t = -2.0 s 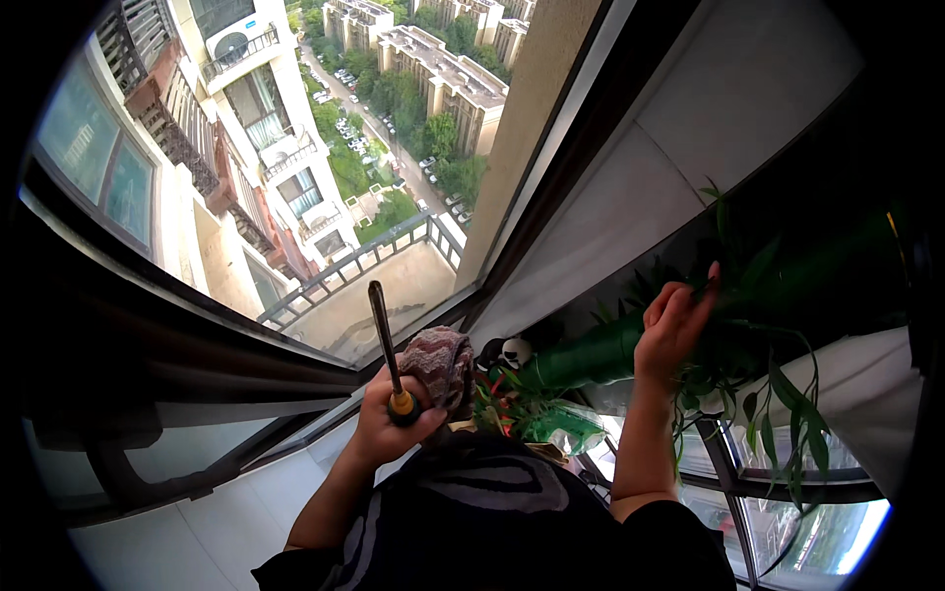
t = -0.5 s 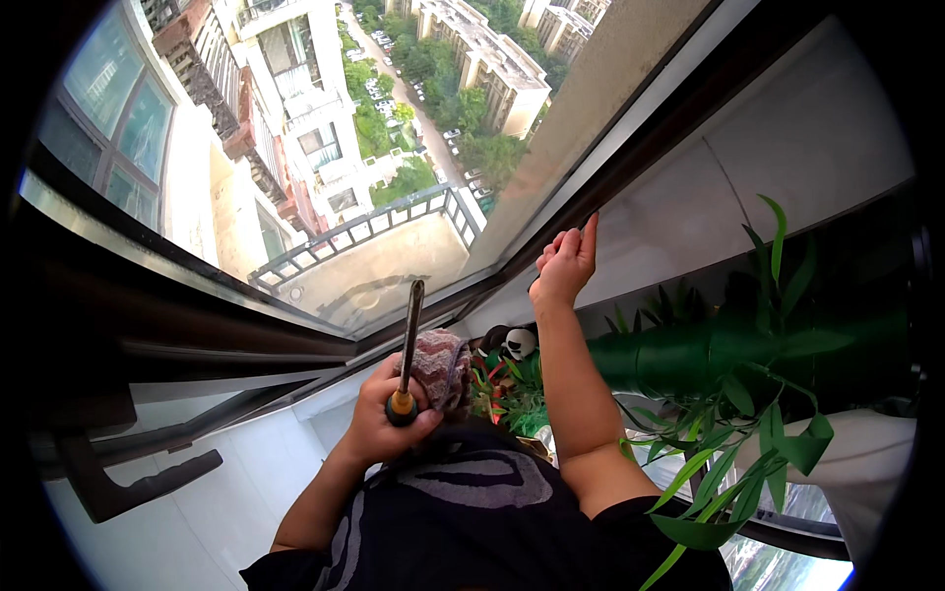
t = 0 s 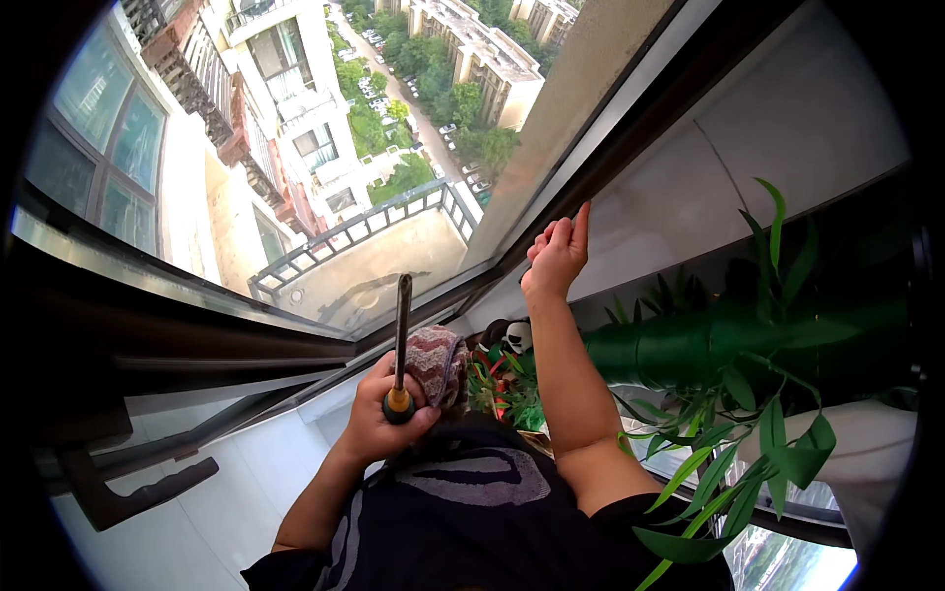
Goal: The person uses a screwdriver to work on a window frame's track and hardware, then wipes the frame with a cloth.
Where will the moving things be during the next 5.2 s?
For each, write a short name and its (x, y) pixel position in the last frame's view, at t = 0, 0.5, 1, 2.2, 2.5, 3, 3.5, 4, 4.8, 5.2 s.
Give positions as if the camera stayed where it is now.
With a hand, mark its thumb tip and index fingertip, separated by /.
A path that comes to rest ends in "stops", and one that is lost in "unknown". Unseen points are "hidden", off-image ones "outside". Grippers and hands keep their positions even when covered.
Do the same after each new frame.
screwdriver with yellow and dark green handle: (402, 356) (409, 354) (412, 350) (362, 287) (366, 288) (372, 287) (377, 286) (396, 297) (391, 299) (384, 300)
brown and white zigzag cloth: (436, 366) (441, 364) (444, 362) (401, 301) stops
slim black scraper knife: (552, 235) (549, 224) (546, 212) (569, 172) (564, 165) (566, 165) (555, 248) (561, 241) (555, 240) (552, 243)
left hand: (436, 415)/(418, 408) (440, 413)/(422, 407) (441, 413)/(425, 404) (395, 354)/(378, 345) (399, 351)/(381, 342) unknown
right hand: (563, 222)/(582, 203) (557, 220)/(579, 203) (555, 217)/(577, 202) (552, 180)/(580, 154) (555, 174)/(585, 147) (549, 174)/(578, 144) (562, 237)/(580, 218) (562, 229)/(583, 211) stops

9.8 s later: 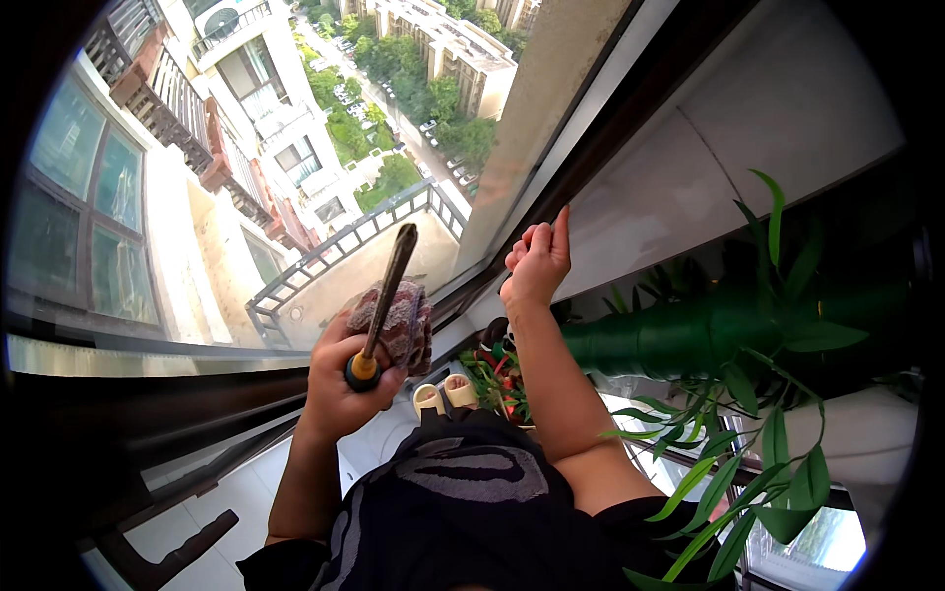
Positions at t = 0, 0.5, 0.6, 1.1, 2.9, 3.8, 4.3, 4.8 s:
screwdriver with yellow and dark green handle: (378, 321) (373, 310) (377, 309) (381, 314) (395, 334) (394, 329) (366, 313) (311, 350)
brown and white zigzag cloth: (399, 325) (397, 321) (398, 319) (398, 324) (391, 323) (391, 320) (410, 316) (547, 213)
slim black scraper knife: (536, 244) (532, 244) (533, 240) (541, 235) (534, 237) (543, 221) (482, 305) (616, 245)
left hand: (395, 375)/(380, 368) (397, 372)/(382, 366) (398, 373)/(383, 366) (395, 375)/(381, 367) (394, 376)/(378, 371) (392, 377)/(381, 367) (414, 382)/(397, 374) (418, 403)/(401, 400)
right hand: (539, 225)/(560, 205) (538, 223)/(560, 202) (540, 222)/(561, 201) (543, 226)/(564, 202) (552, 214)/(542, 211) (550, 210)/(541, 205) (464, 309)/(471, 281) (576, 223)/(595, 217)

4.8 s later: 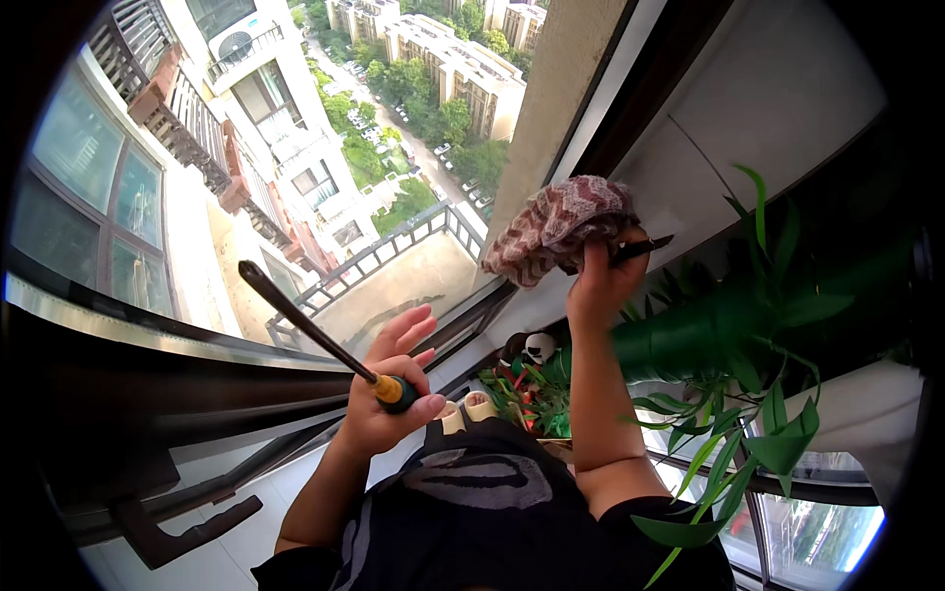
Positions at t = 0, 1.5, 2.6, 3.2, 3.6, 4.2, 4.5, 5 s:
screwdriver with yellow and dark green handle: (340, 353) (399, 286) (352, 309) (347, 317) (341, 314) (340, 310) stops
brown and white zigzag cloth: (558, 226) (539, 277) (414, 332) (407, 336) stops
slim black scraper knife: (625, 253) (573, 267) (551, 248) (537, 247) (539, 242) (540, 244) (537, 241) (532, 246)
left hand: (441, 403)/(424, 401) (482, 362)/(467, 360) (410, 366)/(390, 365) (404, 371)/(385, 367) (401, 369)/(383, 366) unknown
right hand: (586, 234)/(604, 228) (555, 264)/(559, 254) (542, 245)/(562, 222) (529, 244)/(552, 222) (532, 240)/(550, 219) (532, 241)/(550, 220) (529, 240)/(548, 218) (523, 242)/(547, 222)

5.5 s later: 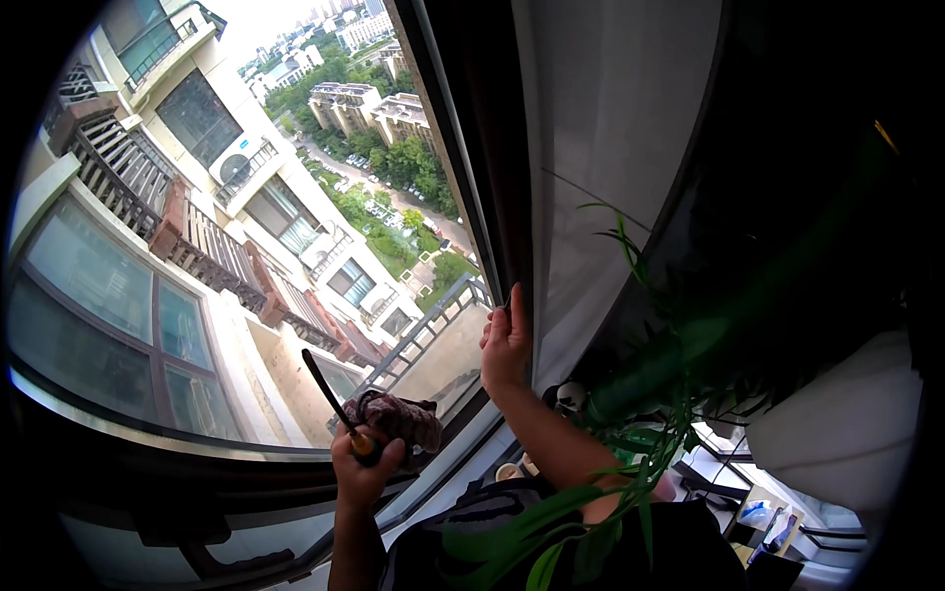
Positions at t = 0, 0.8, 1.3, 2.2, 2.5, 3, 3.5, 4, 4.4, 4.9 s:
screwdriver with yellow and dark green handle: (341, 412) (340, 412) (340, 409) (339, 411) (331, 430) (316, 434) (324, 419) (458, 420) (457, 448) (423, 452)
brown and white zigzag cloth: (400, 421) (400, 422) (400, 420) (405, 418) (430, 407) (505, 233) (525, 306) (436, 438) (440, 458) (432, 462)
slim black scraper knife: (506, 310) (511, 314) (515, 309) (473, 371) (476, 393) (521, 238) (536, 301) (517, 330) (500, 356) (498, 343)
left hand: (399, 447)/(385, 450) (399, 446)/(385, 449) (398, 446)/(386, 448) (406, 446)/(393, 448) (434, 463)/(423, 459) (408, 461)/(400, 460) (414, 457)/(408, 458) (466, 468)/(452, 451) (454, 486)/(439, 475) (442, 489)/(429, 478)
right hand: (498, 311)/(515, 285) (498, 311)/(517, 286) (502, 307)/(520, 282) (439, 387)/(455, 340) (443, 408)/(448, 377) (500, 237)/(529, 211) (530, 307)/(539, 291) (449, 419)/(437, 406) (502, 323)/(488, 322) (491, 330)/(489, 325)

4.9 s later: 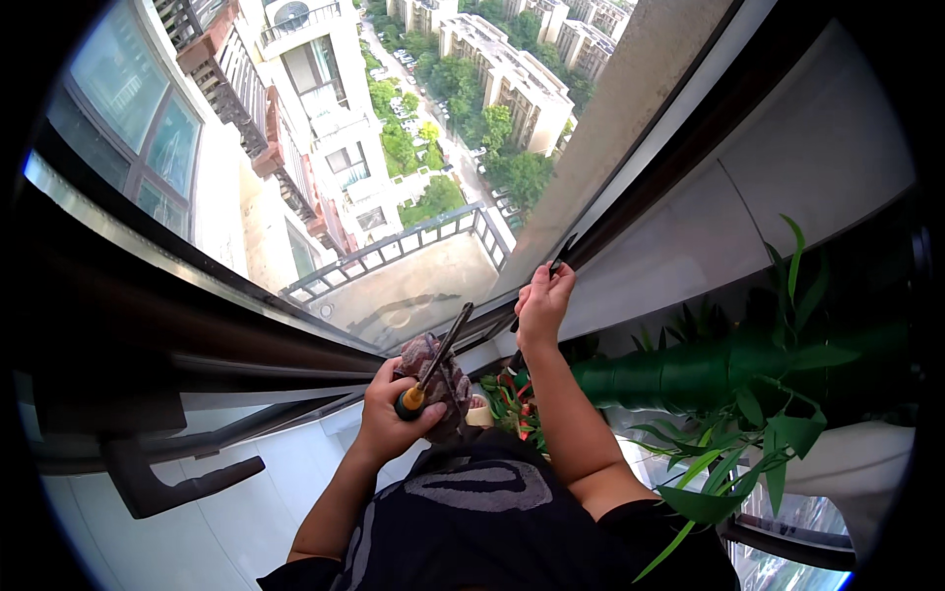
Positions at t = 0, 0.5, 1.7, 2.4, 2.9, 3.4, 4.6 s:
screwdriver with yellow and dark green handle: (434, 363) (433, 362) (421, 358) (408, 363) (419, 377) (413, 370) (412, 370)
brown and white zigzag cloth: (440, 378) (439, 377) (433, 381) (423, 388) (429, 398) (424, 390) (424, 385)
slim black scraper knife: (545, 281) (537, 277) (516, 276) (526, 274) (510, 291) (528, 273) (529, 275)
left hand: (442, 412)/(427, 394) (440, 412)/(428, 395) (434, 412)/(424, 391) (425, 416)/(410, 400) stops
right hand: (546, 266)/(542, 260) (538, 266)/(558, 244) (532, 258)/(552, 245) (540, 258)/(561, 242) (528, 271)/(542, 263) (545, 253)/(565, 238) (541, 258)/(563, 243)

